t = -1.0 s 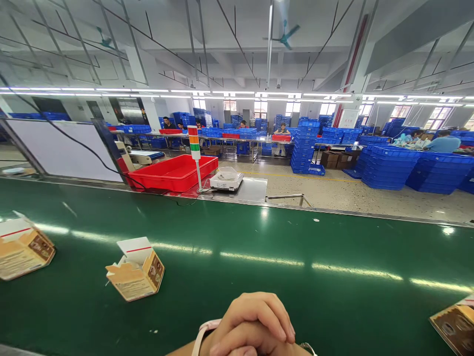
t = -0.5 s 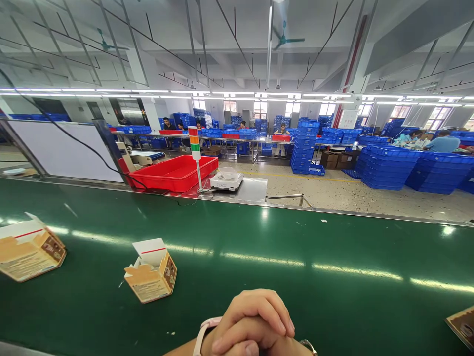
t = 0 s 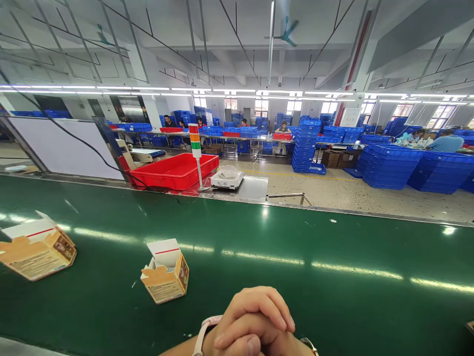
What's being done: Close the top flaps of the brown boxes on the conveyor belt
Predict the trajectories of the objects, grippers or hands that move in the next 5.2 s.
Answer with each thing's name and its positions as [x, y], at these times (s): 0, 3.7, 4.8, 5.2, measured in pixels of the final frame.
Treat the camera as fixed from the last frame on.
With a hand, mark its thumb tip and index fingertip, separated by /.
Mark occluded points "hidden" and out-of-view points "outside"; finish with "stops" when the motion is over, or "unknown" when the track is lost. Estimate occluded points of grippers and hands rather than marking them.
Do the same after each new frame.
brown cardboard box: [166, 275] [166, 275] [312, 304] [329, 308]

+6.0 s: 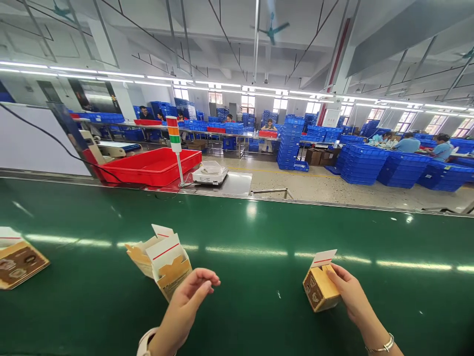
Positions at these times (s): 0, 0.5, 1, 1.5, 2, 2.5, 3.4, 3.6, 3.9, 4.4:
brown cardboard box: [321, 285] [411, 291] stops
brown cardboard box: [172, 269] [191, 269] [221, 282] [239, 281] [255, 287] [271, 293] [310, 293] stops
brown cardboard box: [143, 254] [143, 254] [143, 254] [143, 254] [143, 254] [143, 254] [252, 263] [258, 263] [265, 265] [279, 267]
left hand: [206, 278]/[206, 279] [189, 269]/[164, 251] [215, 290]/[205, 262] [232, 296]/[234, 265] [251, 280]/[253, 284] [274, 288]/[274, 269] [243, 265]/[249, 250] [253, 256]/[257, 260] [264, 255]/[260, 247] [280, 255]/[277, 248]
right hand: [327, 268]/[324, 264] [256, 313]/[247, 294] [224, 304]/[233, 267] [244, 289]/[232, 291] [262, 283]/[261, 296] [273, 285]/[274, 270] [251, 266]/[251, 252] [261, 257]/[255, 264] [269, 252]/[276, 249] [283, 254]/[289, 250]

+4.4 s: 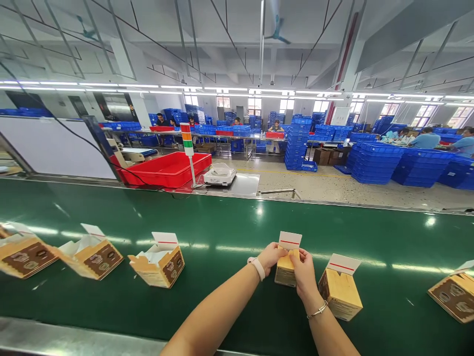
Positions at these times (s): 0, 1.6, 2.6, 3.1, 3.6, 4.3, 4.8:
brown cardboard box: [287, 264] [359, 260] stops
brown cardboard box: [159, 265] [206, 268] [231, 271] [278, 270] stops
brown cardboard box: [93, 257] [93, 257] [93, 257] [93, 257] [93, 257] [210, 264] [222, 267]
left hand: [289, 254]/[286, 248] [207, 259]/[207, 251] [229, 249]/[227, 246] [216, 254]/[214, 257] [158, 261]/[145, 254] [203, 256]/[200, 261] [225, 253]/[226, 247]
right hand: [291, 254]/[298, 250] [210, 262]/[214, 251] [241, 258]/[243, 253] [259, 302]/[259, 294] unknown

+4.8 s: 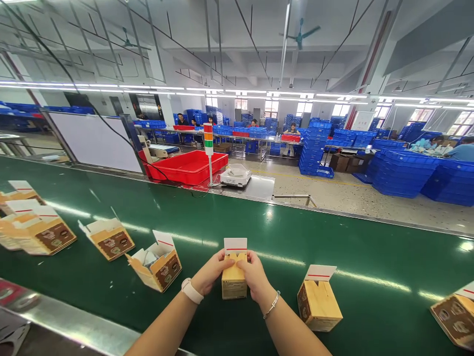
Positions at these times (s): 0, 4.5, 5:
brown cardboard box: [234, 274] outside outside
brown cardboard box: [158, 266] [158, 266] [302, 304]

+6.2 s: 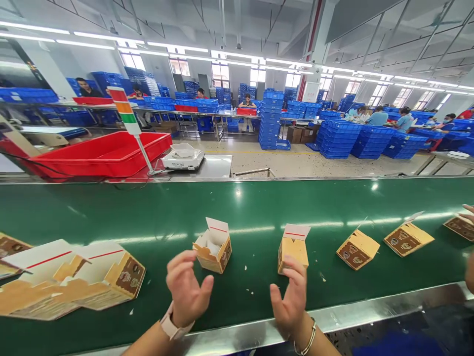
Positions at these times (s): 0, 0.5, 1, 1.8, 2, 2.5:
brown cardboard box: [213, 249] [235, 245] [248, 247] [270, 240] stops
brown cardboard box: [113, 275] [113, 275] [113, 275] [178, 267] [187, 264] [210, 262]
left hand: [210, 267]/[201, 255] [225, 240]/[223, 239] [251, 240]/[244, 231] [169, 278]/[169, 265] [184, 261]/[173, 256] [216, 258]/[211, 246]
right hand: [276, 280]/[282, 267] [235, 247]/[237, 255] unknown

